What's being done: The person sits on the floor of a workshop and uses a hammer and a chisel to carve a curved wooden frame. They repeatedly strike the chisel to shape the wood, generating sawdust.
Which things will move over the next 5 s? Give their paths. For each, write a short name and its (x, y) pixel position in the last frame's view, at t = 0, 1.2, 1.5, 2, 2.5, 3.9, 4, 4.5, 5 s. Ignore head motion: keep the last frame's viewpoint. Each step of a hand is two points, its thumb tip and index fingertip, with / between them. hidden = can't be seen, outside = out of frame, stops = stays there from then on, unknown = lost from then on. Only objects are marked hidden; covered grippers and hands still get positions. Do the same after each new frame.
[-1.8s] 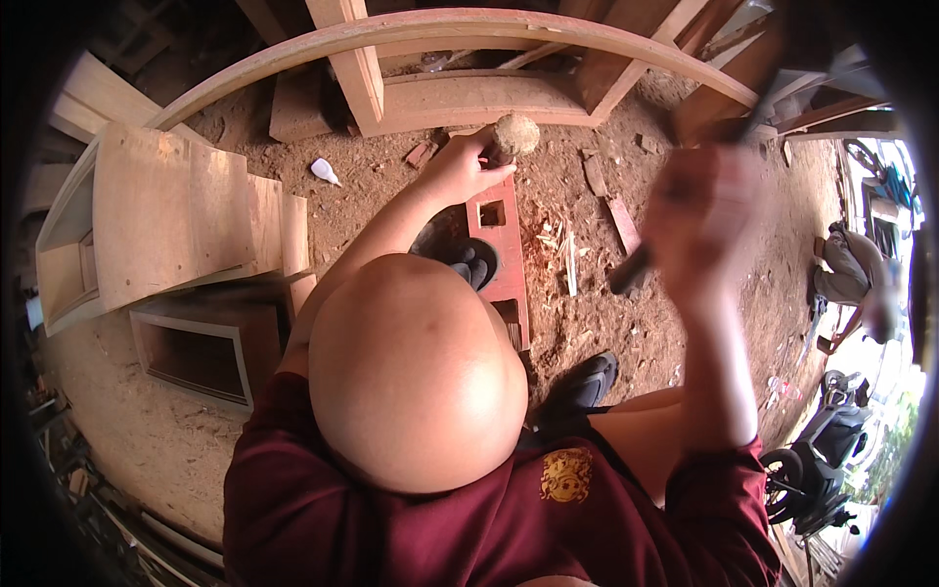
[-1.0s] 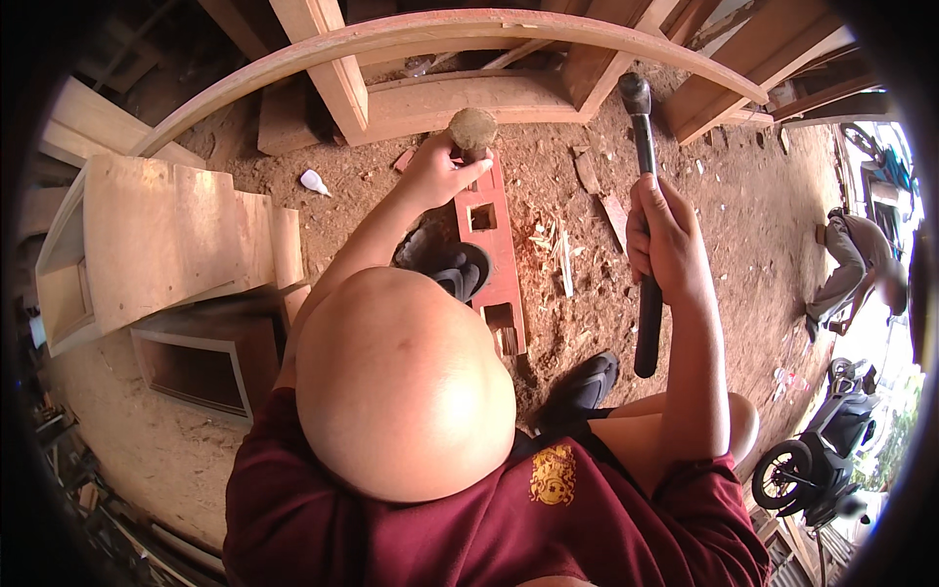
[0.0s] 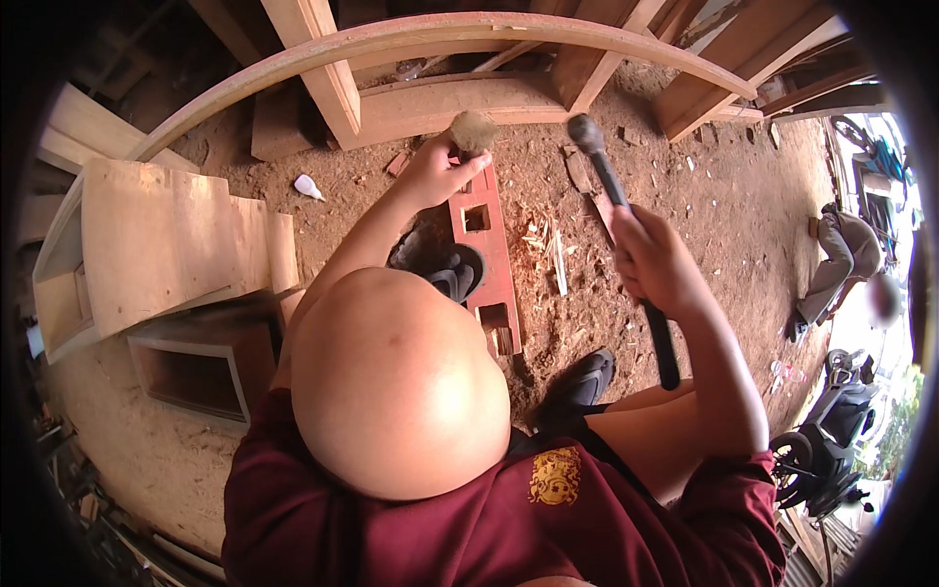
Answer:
black-handled metal hammer: (619, 205) (686, 228) (685, 229) (680, 225) (674, 221) (639, 185) (638, 185) (635, 186) (561, 196)
chisel with worn wooden handle: (471, 136) (466, 140) (476, 140) (471, 142) (471, 145) (481, 142) (486, 142) (489, 147) (493, 158)
left hand: (485, 158)/(482, 150) (494, 162)/(492, 157) (497, 165)/(499, 162) (491, 172)/(495, 168) (491, 175)/(494, 172) (501, 175)/(500, 171) (502, 176)/(502, 172) (502, 179)/(501, 175) (509, 186)/(511, 181)
right hand: (618, 213)/(613, 242) (691, 225)/(675, 256) (691, 228)/(677, 262) (685, 225)/(671, 259) (676, 224)/(663, 257) (643, 187)/(631, 224) (640, 189)/(630, 224) (640, 188)/(625, 224) (559, 201)/(571, 221)

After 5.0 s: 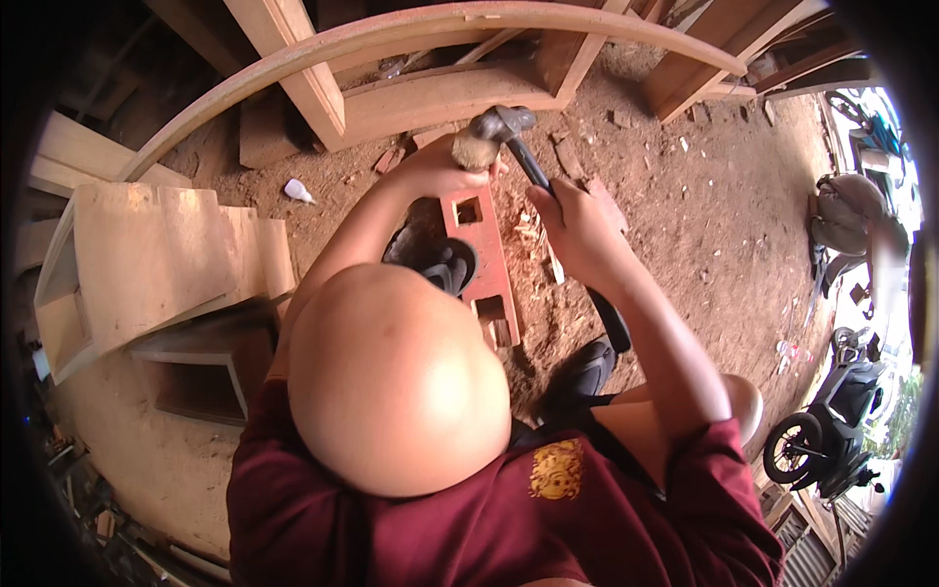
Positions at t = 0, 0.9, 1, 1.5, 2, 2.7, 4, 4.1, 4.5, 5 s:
black-handled metal hammer: (543, 185) (617, 162) (618, 162) (631, 159) (691, 147) (622, 167) (635, 166) (634, 166) (633, 165) (601, 120)
chisel with worn wooden handle: (474, 151) (474, 136) (475, 134) (474, 133) (480, 135) (468, 132) (473, 130) (474, 129) (476, 128) (482, 133)
left hand: (492, 178)/(494, 173) (491, 167)/(488, 162) (492, 167)/(489, 162) (492, 166)/(489, 162) (495, 167)/(492, 163) (489, 164)/(490, 162) (491, 160)/(490, 160) (491, 159)/(490, 160) (494, 159)/(493, 159) (498, 167)/(497, 162)
right hand: (540, 190)/(556, 209) (617, 163)/(609, 203) (619, 163)/(610, 203) (633, 159)/(618, 202) (695, 155)/(659, 184) (613, 172)/(602, 196) (637, 167)/(619, 198) (635, 167)/(619, 198) (636, 165)/(618, 197) (601, 150)/(608, 152)

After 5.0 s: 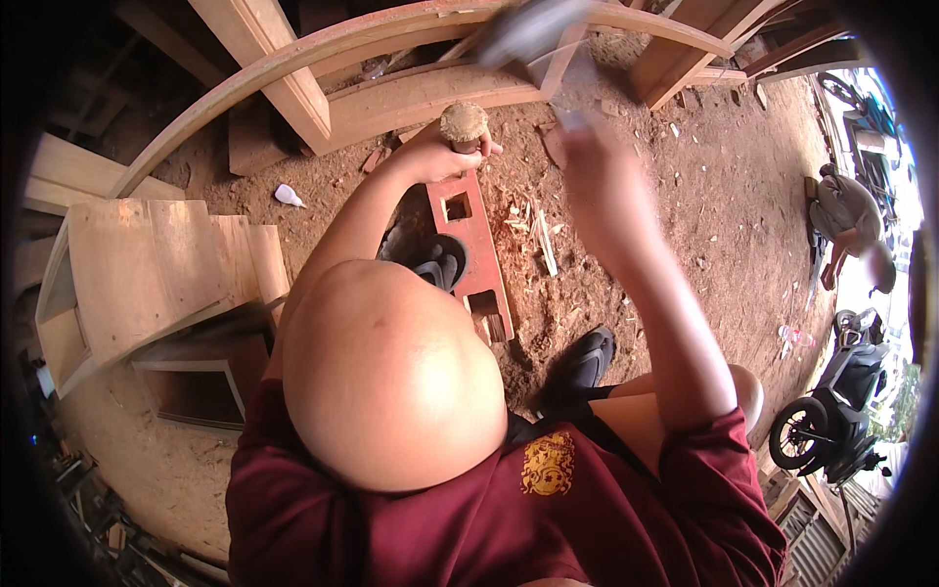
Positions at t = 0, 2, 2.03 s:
black-handled metal hammer: (575, 106) (539, 170) (533, 180)
chisel with worn wooden handle: (464, 128) (472, 148) (474, 155)
right hand: (576, 136)/(585, 138) (551, 172)/(565, 180) (534, 184)/(552, 191)

